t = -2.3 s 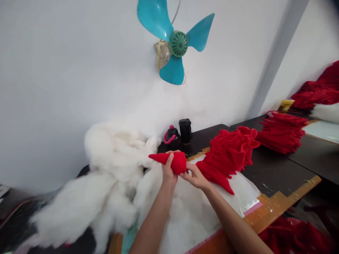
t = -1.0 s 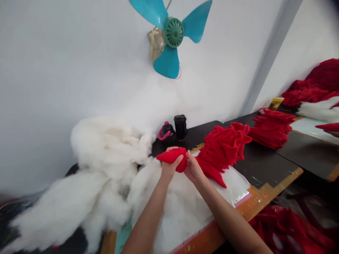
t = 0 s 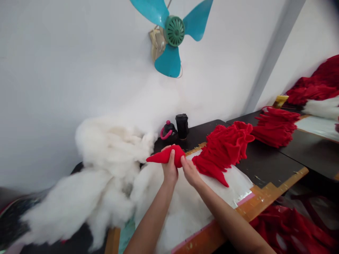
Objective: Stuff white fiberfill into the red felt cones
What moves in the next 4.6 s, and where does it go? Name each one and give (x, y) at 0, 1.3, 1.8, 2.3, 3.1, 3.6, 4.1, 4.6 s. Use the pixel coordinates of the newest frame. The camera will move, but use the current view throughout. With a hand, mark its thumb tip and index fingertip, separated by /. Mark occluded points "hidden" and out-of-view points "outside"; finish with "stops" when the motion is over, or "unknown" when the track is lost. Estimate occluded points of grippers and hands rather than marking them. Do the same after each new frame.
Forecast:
red felt cone: (169, 156) (182, 165) (177, 159) (182, 158) (176, 154) (178, 157) (177, 159) (177, 163)
left hand: (174, 151)/(171, 147) (179, 152)/(179, 154) (173, 148)/(173, 151) (181, 152)/(179, 149) (173, 151)/(170, 153) (173, 150)/(171, 154) (174, 150)/(173, 154) (177, 155)/(175, 157)
right hand: (180, 158)/(173, 159) (188, 152)/(188, 150) (185, 153)/(184, 153) (188, 153)/(187, 153) (185, 157)/(191, 159) (185, 153)/(180, 153) (185, 156)/(179, 156) (187, 158)/(177, 170)

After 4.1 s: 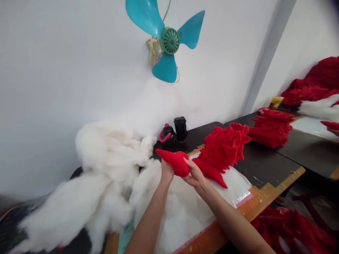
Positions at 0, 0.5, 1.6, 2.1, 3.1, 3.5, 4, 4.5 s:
red felt cone: (176, 162) (175, 165) (176, 160) (178, 164) (181, 166) (169, 160) (174, 162) (172, 161)
left hand: (173, 152)/(172, 156) (176, 157)/(173, 160) (160, 152)/(175, 151) (167, 151)/(176, 151) (183, 157)/(183, 162) (154, 148)/(163, 152) (180, 156)/(176, 154) (168, 150)/(171, 150)
right hand: (183, 158)/(177, 158) (185, 160)/(175, 172) (176, 166)/(179, 170) (175, 176)/(173, 174) (175, 180)/(176, 179) (180, 159)/(179, 165) (183, 157)/(174, 156) (182, 155)/(176, 156)

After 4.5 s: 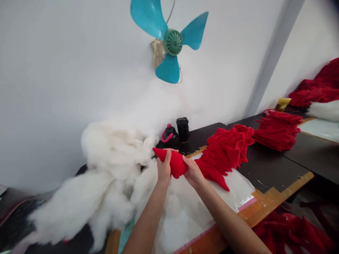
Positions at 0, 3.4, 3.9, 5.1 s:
red felt cone: (173, 161) (198, 158) (194, 158) (194, 163)
right hand: (183, 155)/(177, 157) (206, 149)/(196, 150) (197, 155)/(191, 155) (192, 159)/(194, 156)

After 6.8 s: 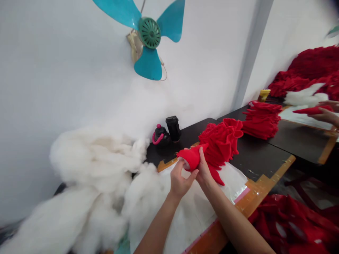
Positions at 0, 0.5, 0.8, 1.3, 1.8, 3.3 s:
red felt cone: (191, 157) (183, 161) (182, 159) (186, 159) (179, 163) (176, 156)
left hand: (196, 170)/(190, 162) (189, 168)/(187, 156) (183, 162)/(188, 161) (179, 166)/(175, 157) (172, 159)/(174, 157) (174, 167)/(172, 165)
right hand: (200, 147)/(193, 148) (188, 154)/(182, 156) (185, 158)/(181, 160) (193, 150)/(185, 153) (179, 165)/(180, 151) (188, 165)/(181, 160)

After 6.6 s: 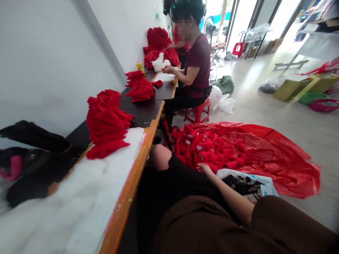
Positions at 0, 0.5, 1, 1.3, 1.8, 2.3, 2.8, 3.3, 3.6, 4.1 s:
red felt cone: hidden hidden (92, 158) (97, 157) (60, 163) (63, 159) (63, 159) (63, 159) (74, 164) (73, 164)
small white fiberfill tuft: hidden hidden hidden hidden hidden hidden (62, 162) (74, 142) (74, 145) (74, 146)
white fiberfill clump: hidden (91, 189) (91, 189) (91, 189) (56, 189) (42, 186) (38, 193) (30, 198) outside outside
right hand: (199, 161)/(197, 162) (181, 140)/(181, 138) (115, 157)/(111, 155) (95, 156)/(86, 158) (56, 150)/(61, 149) (52, 166)/(52, 158) (62, 164)/(61, 164) (69, 143)/(72, 139) (72, 144)/(75, 142) (72, 147)/(68, 146)

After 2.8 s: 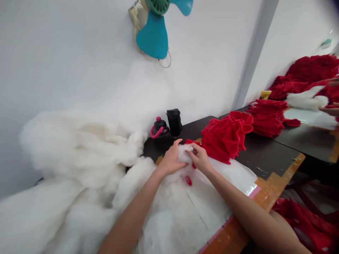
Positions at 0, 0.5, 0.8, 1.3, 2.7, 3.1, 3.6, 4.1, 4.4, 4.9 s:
red felt cone: (191, 148) (191, 148) (190, 156) (187, 154) (182, 145) (183, 150) (186, 149) (186, 152) (189, 152) (185, 151)
small white fiberfill tuft: (187, 150) (202, 141) (200, 142) (200, 144) hidden hidden hidden hidden hidden hidden
white fiberfill clump: (175, 168) (167, 165) (162, 160) stops
left hand: (187, 164)/(182, 140) (165, 154)/(164, 139) (193, 165)/(199, 160) (183, 157)/(186, 158) (179, 153)/(181, 148) (183, 157)/(187, 154) (189, 158)/(193, 156) (189, 159)/(187, 150) (189, 161)/(188, 149) (183, 157)/(183, 150)
right hand: (187, 151)/(185, 150) (201, 140)/(202, 137) (201, 141)/(201, 140) (200, 144)/(197, 141) (186, 153)/(186, 152) (187, 152)/(187, 153) (187, 153)/(193, 154) (187, 155)/(189, 150) (189, 154)/(197, 154) (186, 149)/(188, 147)

